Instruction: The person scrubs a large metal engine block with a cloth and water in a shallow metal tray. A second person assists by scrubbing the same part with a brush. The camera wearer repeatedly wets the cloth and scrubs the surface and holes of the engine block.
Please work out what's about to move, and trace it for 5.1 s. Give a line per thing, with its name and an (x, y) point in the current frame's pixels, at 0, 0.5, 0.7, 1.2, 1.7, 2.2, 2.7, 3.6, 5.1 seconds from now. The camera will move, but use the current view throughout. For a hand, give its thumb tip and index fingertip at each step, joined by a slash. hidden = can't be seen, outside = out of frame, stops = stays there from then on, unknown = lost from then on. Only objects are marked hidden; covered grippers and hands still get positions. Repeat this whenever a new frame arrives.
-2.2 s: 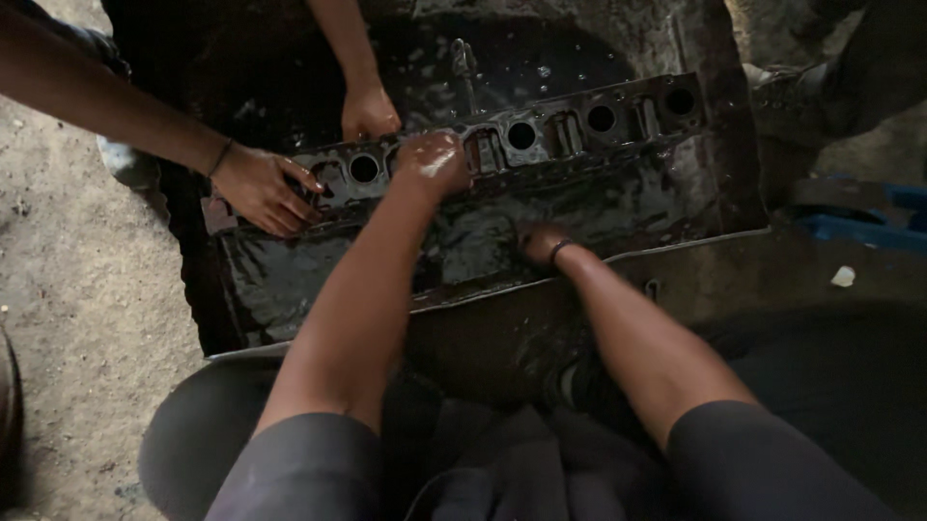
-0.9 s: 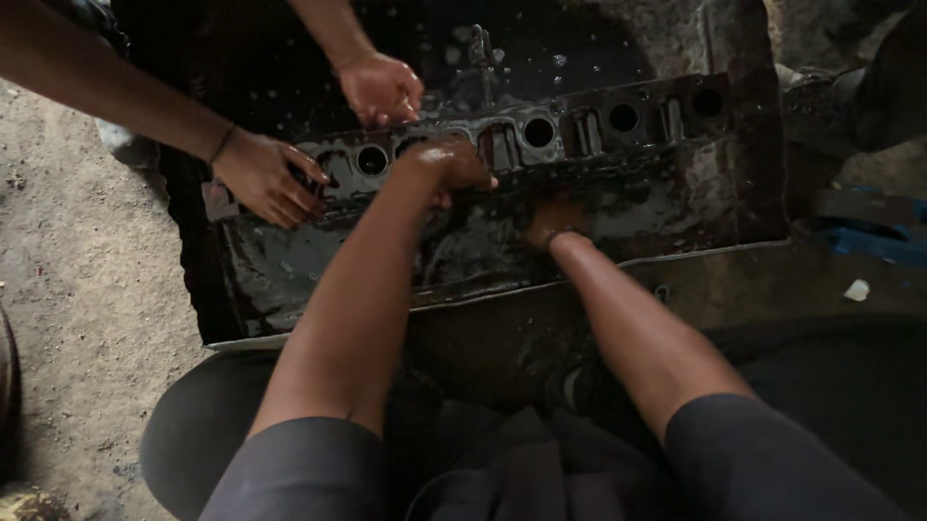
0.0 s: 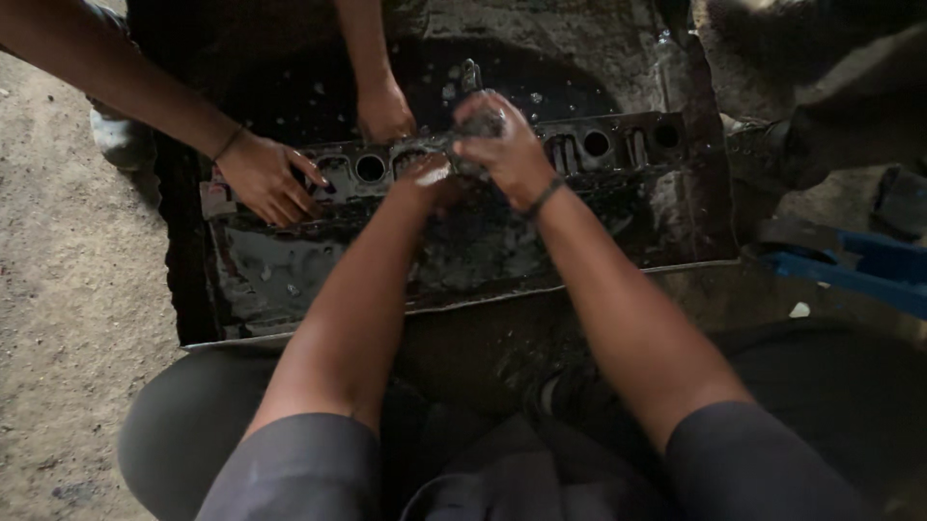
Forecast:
dark wet cloth: (478, 133) (458, 107) (463, 110) (484, 172) (511, 262) (520, 249) (506, 273) (511, 264) (452, 114)
left hand: (467, 190)/(464, 184) (469, 176)/(465, 168) (470, 171)/(465, 162) (464, 190)/(462, 190) (487, 192)/(464, 191) (483, 192)/(459, 186) (476, 189)/(459, 189) (461, 187)/(458, 196) (485, 186)/(478, 186)
right hand: (453, 147)/(461, 118) (438, 100)/(450, 110) (441, 99)/(455, 108) (467, 166)/(481, 162) (508, 269)/(513, 252) (508, 259)/(512, 242) (508, 291)/(498, 272) (515, 268)/(506, 253) (447, 128)/(445, 106)

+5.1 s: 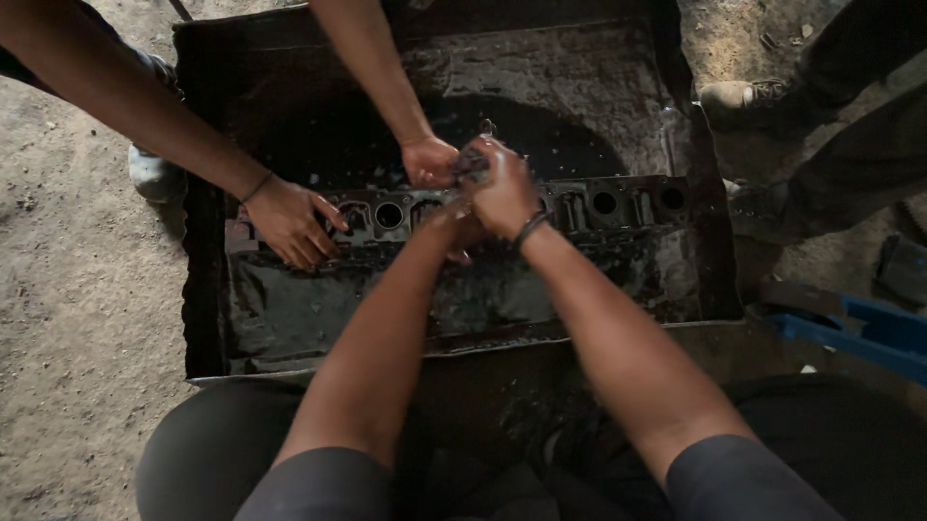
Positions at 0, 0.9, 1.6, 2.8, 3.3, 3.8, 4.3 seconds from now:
dark wet cloth: (472, 166) (494, 190) (514, 296) (517, 304) (509, 306) (510, 314) (510, 193)
left hand: (495, 231)/(488, 229) (488, 245)/(485, 239) (495, 237)/(481, 234) (476, 225)/(472, 232) (474, 227)/(478, 228) (476, 223)/(467, 233) (496, 222)/(484, 225)
right hand: (467, 179)/(466, 159) (480, 202)/(492, 179) (508, 302)/(507, 284) (513, 311)/(515, 299) (507, 323)/(510, 307) (510, 309)/(505, 302) (518, 154)/(498, 155)

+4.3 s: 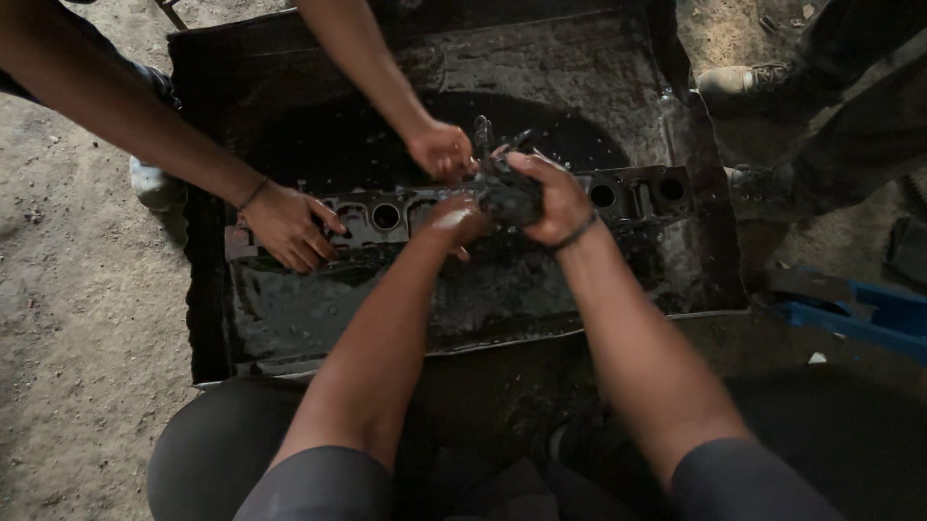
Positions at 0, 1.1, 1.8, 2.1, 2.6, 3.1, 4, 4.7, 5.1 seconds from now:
dark wet cloth: (507, 191) (473, 163) (532, 297) (524, 292) (529, 286) (530, 285) (514, 289) (501, 186) (540, 165)
left hand: (496, 221)/(485, 224) (491, 217)/(480, 217) (479, 211)/(473, 204) (501, 222)/(480, 225) (484, 220)/(475, 212) (503, 227)/(481, 226) (494, 218)/(471, 208) (490, 218)/(484, 204) (545, 237)/(545, 204)
right hand: (514, 152)/(494, 153) (454, 165)/(465, 164) (523, 303)/(524, 270) (520, 294)/(521, 287) (524, 289)/(531, 287) (519, 293)/(529, 282) (514, 296)/(502, 285) (491, 189)/(505, 189) (524, 158)/(547, 169)

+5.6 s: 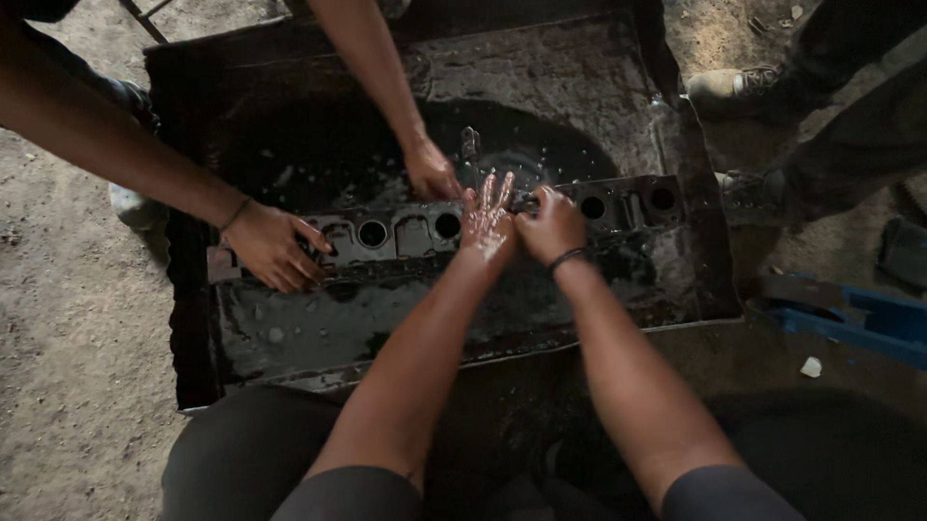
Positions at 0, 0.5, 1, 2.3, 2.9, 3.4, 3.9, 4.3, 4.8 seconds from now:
dark wet cloth: (533, 207) (530, 219) (511, 217) (513, 224) (514, 217) (519, 234) (516, 310) (513, 308) (502, 319)
left hand: (517, 227)/(517, 210) (515, 230)/(514, 205) (491, 212)/(496, 181) (487, 219)/(494, 187) (485, 213)/(494, 184) (489, 213)/(495, 184) (488, 216)/(496, 186) stops
right hand: (521, 212)/(533, 201) (521, 223)/(520, 213) (518, 230)/(520, 220) (520, 242)/(534, 239) (531, 245)/(533, 228) (518, 239)/(514, 226) (525, 318)/(529, 307) (515, 321)/(515, 307) (501, 319)/(506, 315)

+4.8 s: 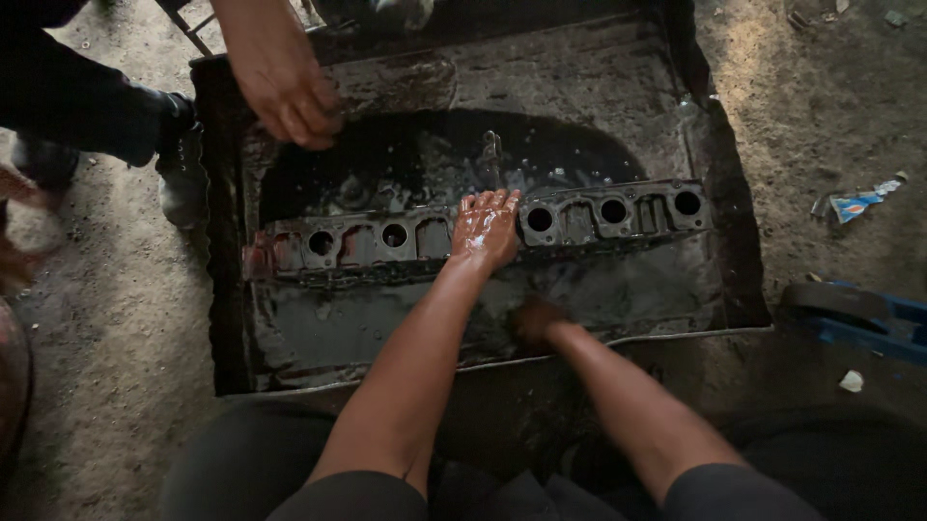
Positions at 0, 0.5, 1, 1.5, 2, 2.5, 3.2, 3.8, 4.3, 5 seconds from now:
dark wet cloth: (521, 323) (532, 319) (527, 319) (542, 229) (530, 192) (536, 218) (530, 315) (524, 317) (527, 314) (539, 299)
left hand: (503, 222)/(514, 189) (503, 226)/(514, 193) (501, 230)/(517, 193) (510, 225)/(525, 195) (507, 243)/(515, 212) (506, 238)/(528, 200) stops
right hand: (521, 323)/(525, 319) (527, 328)/(525, 310) (524, 329)/(519, 321) (539, 232)/(536, 220) (516, 197)/(533, 192) (525, 221)/(539, 217) (528, 331)/(529, 318) (526, 334)/(527, 322) (529, 327)/(524, 315) (538, 303)/(541, 289)

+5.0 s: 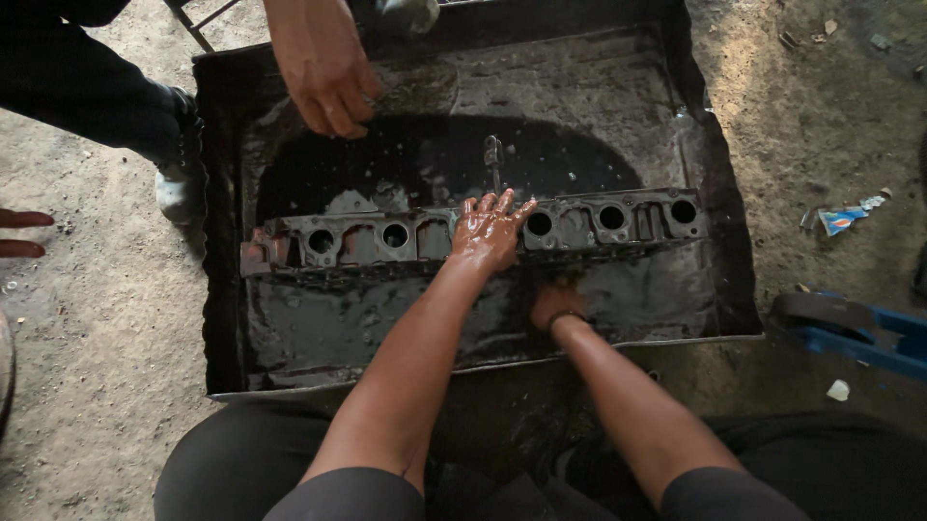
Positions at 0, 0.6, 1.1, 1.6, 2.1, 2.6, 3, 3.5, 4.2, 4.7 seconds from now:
dark wet cloth: (539, 304) (532, 292) (505, 211) (549, 209) (584, 206) (545, 215) (651, 200) (548, 220) (682, 195) (696, 191)
right hand: (538, 308)/(541, 294) (537, 285)/(516, 273) (485, 222)/(510, 193) (564, 200)/(553, 189) (600, 201)/(598, 185) (560, 220)/(553, 199) (654, 202)/(655, 184) (567, 226)/(559, 205) (680, 194)/(696, 187) (684, 191)/(711, 189)

